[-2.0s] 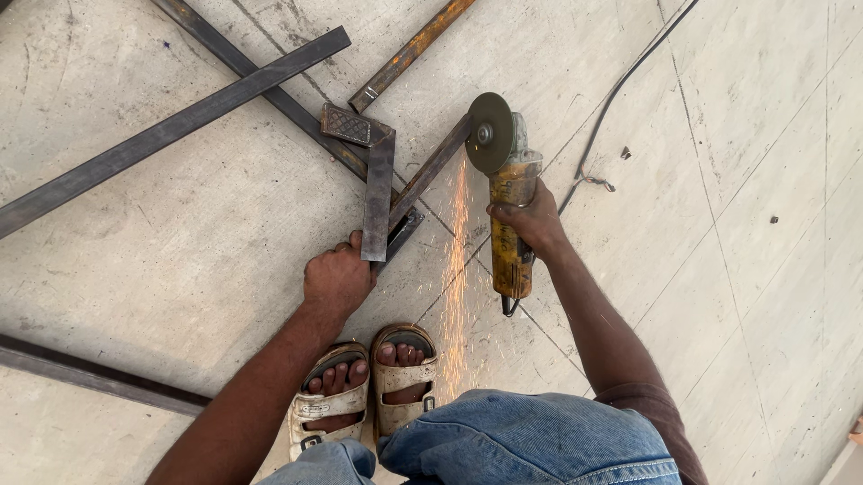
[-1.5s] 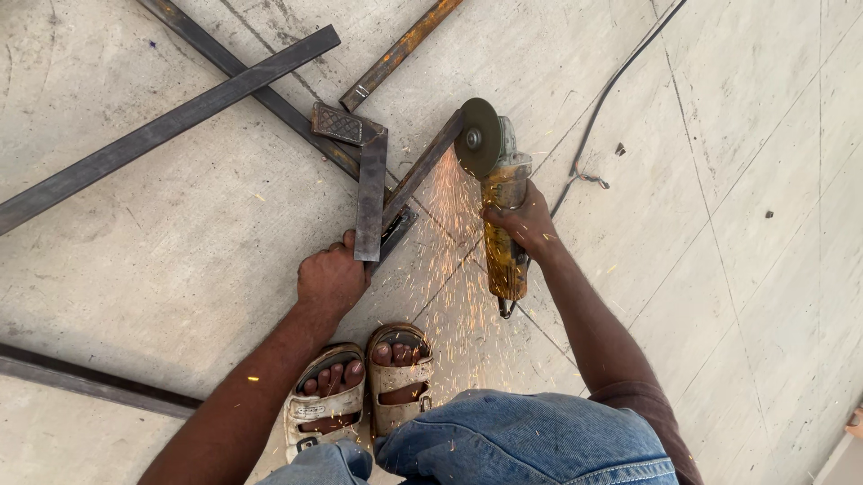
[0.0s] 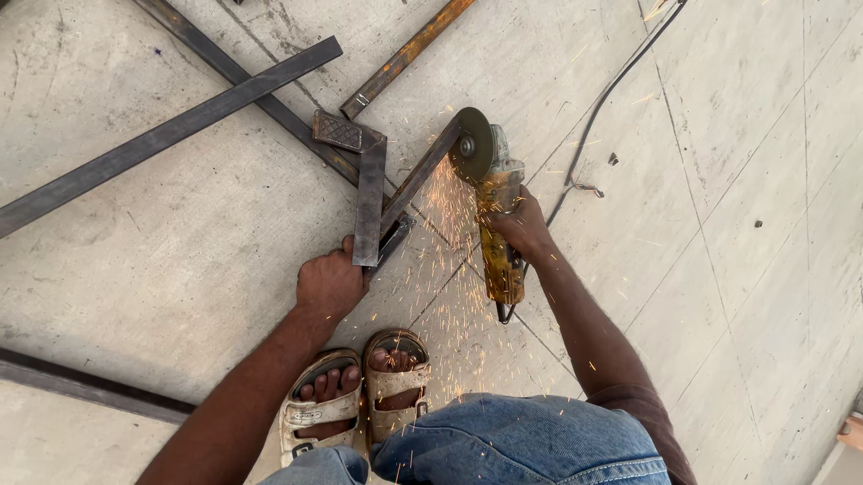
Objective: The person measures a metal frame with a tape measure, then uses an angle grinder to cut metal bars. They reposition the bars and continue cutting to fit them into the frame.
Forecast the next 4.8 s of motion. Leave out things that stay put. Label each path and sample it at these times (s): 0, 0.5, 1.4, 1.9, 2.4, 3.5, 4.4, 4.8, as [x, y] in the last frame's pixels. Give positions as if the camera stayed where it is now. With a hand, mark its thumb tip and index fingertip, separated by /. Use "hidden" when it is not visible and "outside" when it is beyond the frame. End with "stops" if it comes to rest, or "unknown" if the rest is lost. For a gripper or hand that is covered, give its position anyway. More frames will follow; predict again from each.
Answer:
yellow angle grinder: [496, 205] [495, 204] [516, 224] [520, 245] [490, 225] [524, 213] [515, 203] [540, 205]
long rusty metal bar: [415, 179] [414, 180] [367, 213] [359, 211] [362, 207] [349, 213] [334, 221] [339, 219]
steel try square: [369, 178] [369, 178] [352, 171] [348, 174] [349, 173] [341, 176] [330, 174] [339, 173]
left hand: [363, 271]/[346, 253] [367, 274]/[348, 252] [351, 252]/[337, 248] [317, 246]/[308, 252] [312, 250]/[299, 248] [295, 241]/[302, 264] [305, 252]/[290, 263] [302, 247]/[293, 250]
right hand: [482, 218]/[495, 193] [479, 216]/[493, 191] [494, 247]/[519, 223] [506, 270]/[546, 240] [477, 259]/[519, 220] [518, 238]/[558, 200] [510, 217]/[535, 173] [527, 222]/[556, 180]

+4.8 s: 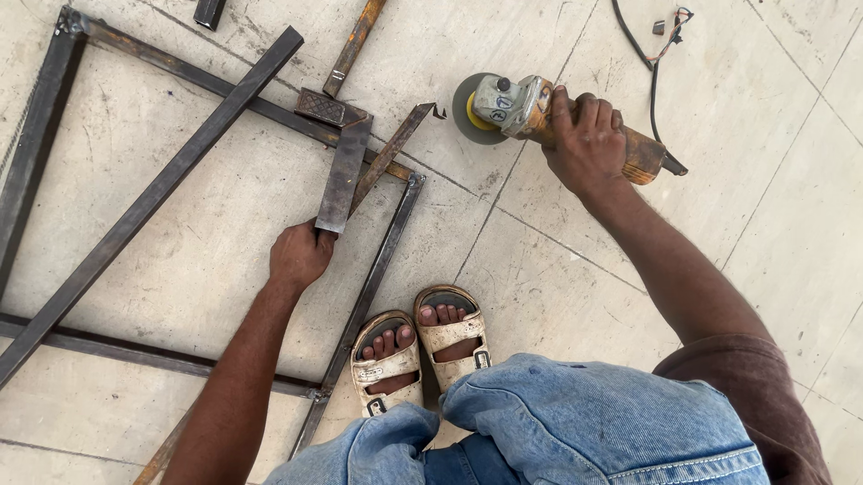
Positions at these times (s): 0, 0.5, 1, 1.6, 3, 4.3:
yellow angle grinder: [550, 124] [522, 143] [518, 131] [510, 146] [484, 182] [541, 167]
long rusty metal bar: [357, 197] [353, 199] [353, 203] [290, 253] [280, 272] [241, 332]
left hand: [330, 228]/[326, 234] [333, 228]/[319, 227] [328, 230]/[320, 231] [313, 227]/[315, 227] [325, 235]/[308, 253] [475, 282]/[479, 246]
right hand: [543, 147]/[558, 91] [521, 170]/[536, 109] [518, 160]/[539, 100] [506, 181]/[538, 121] [478, 206]/[513, 153] [548, 171]/[529, 165]

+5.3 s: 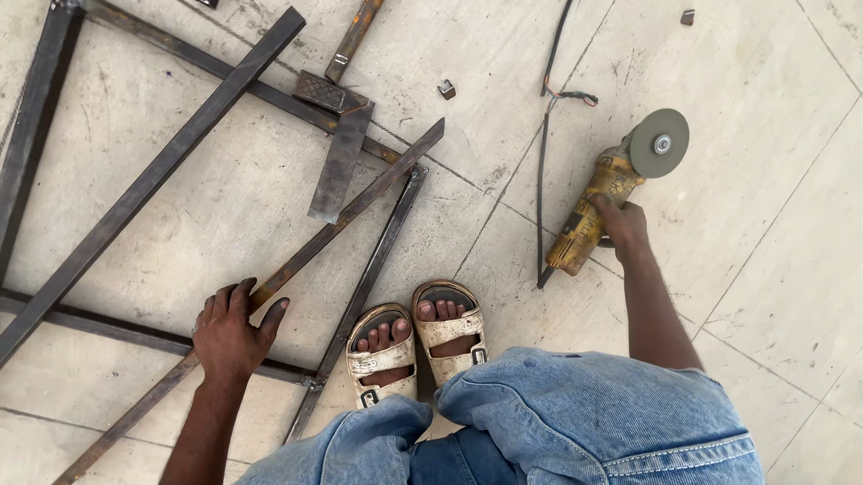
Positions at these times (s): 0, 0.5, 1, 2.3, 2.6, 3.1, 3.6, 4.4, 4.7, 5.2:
long rusty metal bar: [270, 288] [369, 238] [369, 238] [250, 301] [211, 300] outside [248, 301] [254, 288] [264, 316] [265, 306]
steel try square: [344, 143] [344, 143] [337, 135] [526, 179] [524, 167] [549, 135] [536, 158] [454, 164] [421, 192] [423, 148]
left hand: [283, 304]/[251, 283] [302, 208]/[273, 187] [331, 196]/[321, 190] [303, 288]/[269, 269] [249, 274]/[221, 280] outside [193, 329]/[222, 310] [315, 245]/[290, 225] [316, 279]/[304, 259] [346, 253]/[340, 233]
right hand: [592, 197]/[599, 209] [585, 196]/[595, 212] [584, 193]/[595, 207] [524, 214]/[526, 202] [521, 207]/[521, 197] [546, 186]/[540, 168] [534, 209]/[528, 191] [476, 204]/[478, 188] [455, 204]/[446, 209] [453, 163]/[454, 170]

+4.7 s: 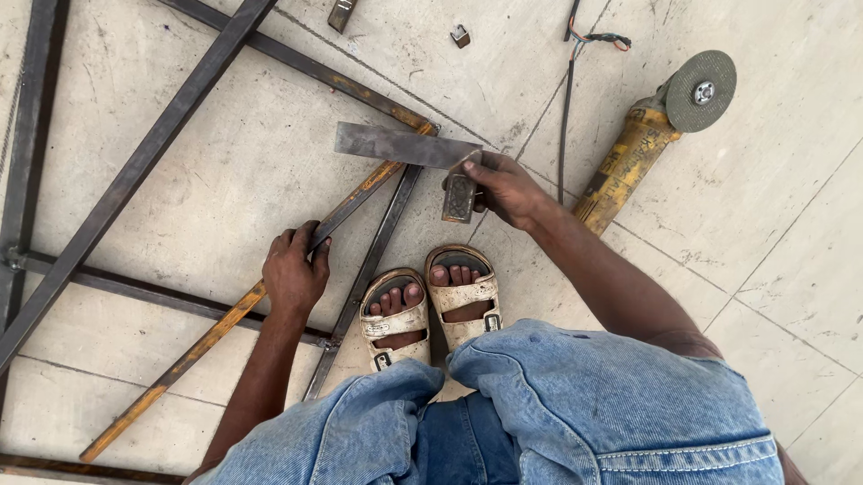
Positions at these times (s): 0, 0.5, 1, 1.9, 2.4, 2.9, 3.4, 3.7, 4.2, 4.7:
long rusty metal bar: [272, 279] [281, 267] [262, 257] [236, 289] [359, 211] [281, 243] [337, 242] [435, 115] [373, 196] [366, 199]
steel try square: [431, 152] [435, 104] [466, 67] [481, 102] [436, 115] [431, 129] [449, 136] [476, 134] [460, 88] [467, 93]
left hand: [325, 242]/[312, 223] [354, 216]/[348, 195] [363, 194]/[355, 180] [390, 225]/[359, 169] [428, 74]/[426, 61] [358, 214]/[323, 173] [362, 227]/[337, 212] [422, 224]/[426, 177] [446, 142]/[404, 84] [431, 118]/[415, 78]
right hand: [465, 163]/[457, 170] [465, 120]/[466, 128] [484, 97]/[488, 99] [494, 150]/[485, 143] [619, 117]/[603, 106] [501, 149]/[512, 129] [450, 162]/[460, 164] [473, 149]/[465, 164] [468, 142]/[501, 88] [460, 163]/[489, 138]

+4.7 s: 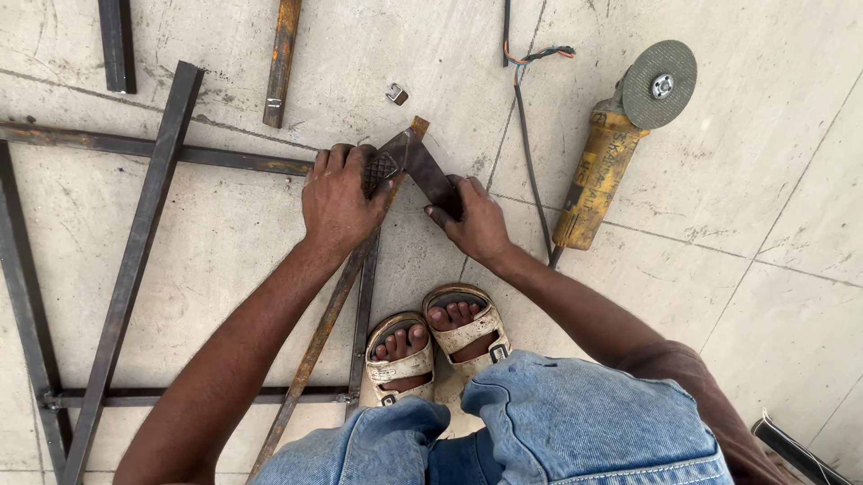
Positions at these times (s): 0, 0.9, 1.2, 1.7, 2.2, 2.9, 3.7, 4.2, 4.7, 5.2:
yellow angle grinder: [615, 143] [644, 126] [606, 133] [592, 147] [549, 166] [530, 179] [535, 194] [554, 182] [586, 170] [568, 160]
long rusty metal bar: [345, 283] [348, 277] [348, 277] [340, 288] [347, 271] [349, 272] [359, 254] [359, 259] [393, 219] [352, 266]
steel try square: [415, 160] [416, 171] [416, 171] [428, 161] [413, 161] [423, 173] [439, 185] stops
left hand: [388, 187]/[364, 153] [549, 301]/[543, 212] [534, 295]/[512, 202] [387, 169]/[379, 151] [382, 137]/[381, 130] [406, 151]/[393, 148] [427, 160]/[415, 154] [430, 163]/[415, 157] [422, 157]/[399, 157] [426, 168]/[410, 164]
right hand: [432, 213]/[456, 180] [639, 182]/[598, 130] [597, 164]/[561, 135] [561, 183]/[585, 144] [529, 190]/[549, 153] [507, 203]/[527, 170] [509, 214]/[531, 184] [526, 206]/[547, 178] [563, 181]/[582, 153] [539, 179]/[562, 149]

